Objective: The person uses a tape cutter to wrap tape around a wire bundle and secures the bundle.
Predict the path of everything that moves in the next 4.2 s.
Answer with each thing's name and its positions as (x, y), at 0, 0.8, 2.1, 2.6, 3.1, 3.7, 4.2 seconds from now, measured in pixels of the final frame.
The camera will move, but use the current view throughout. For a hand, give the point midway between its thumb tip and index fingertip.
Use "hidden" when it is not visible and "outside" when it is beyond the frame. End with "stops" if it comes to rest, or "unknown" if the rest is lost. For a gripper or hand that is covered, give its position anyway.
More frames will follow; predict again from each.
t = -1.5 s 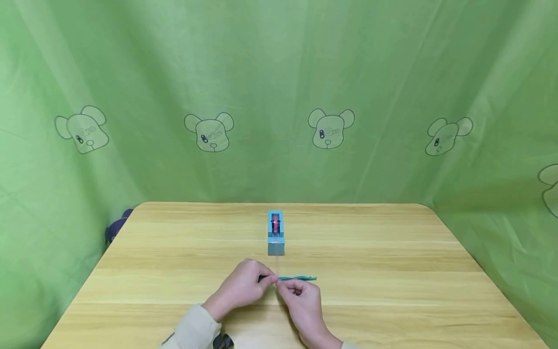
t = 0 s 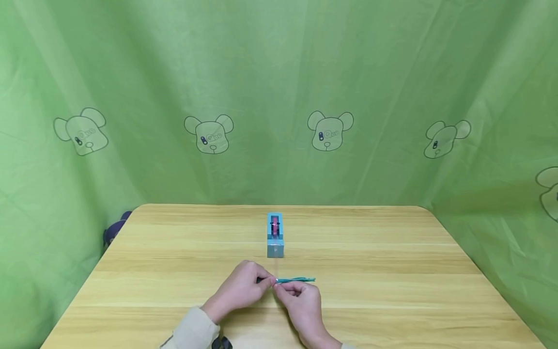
right hand: (289, 285) (289, 283) (292, 288) (294, 291) (297, 283) (300, 268) (305, 250)

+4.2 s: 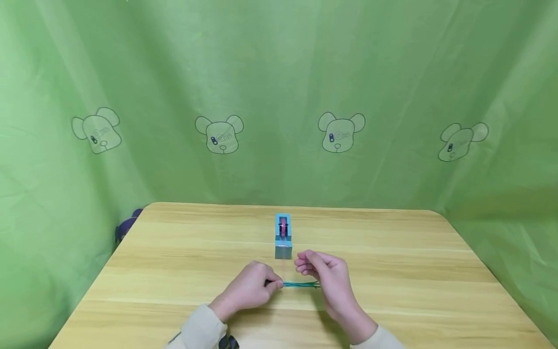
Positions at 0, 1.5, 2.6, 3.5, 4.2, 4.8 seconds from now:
right hand: (314, 253) (307, 262) (301, 282) stops

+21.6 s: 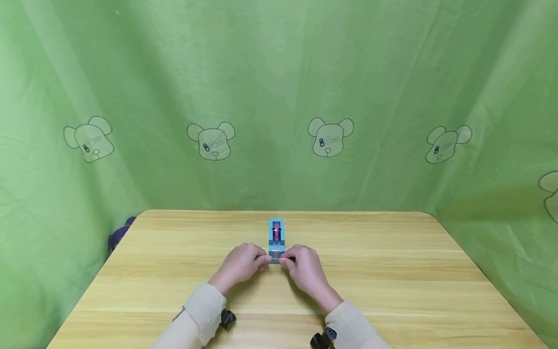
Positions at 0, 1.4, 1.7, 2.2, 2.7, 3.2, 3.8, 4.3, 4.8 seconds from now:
left hand: (281, 262) (286, 256) (286, 255) (286, 255) (286, 255) (283, 249) (285, 240) stops

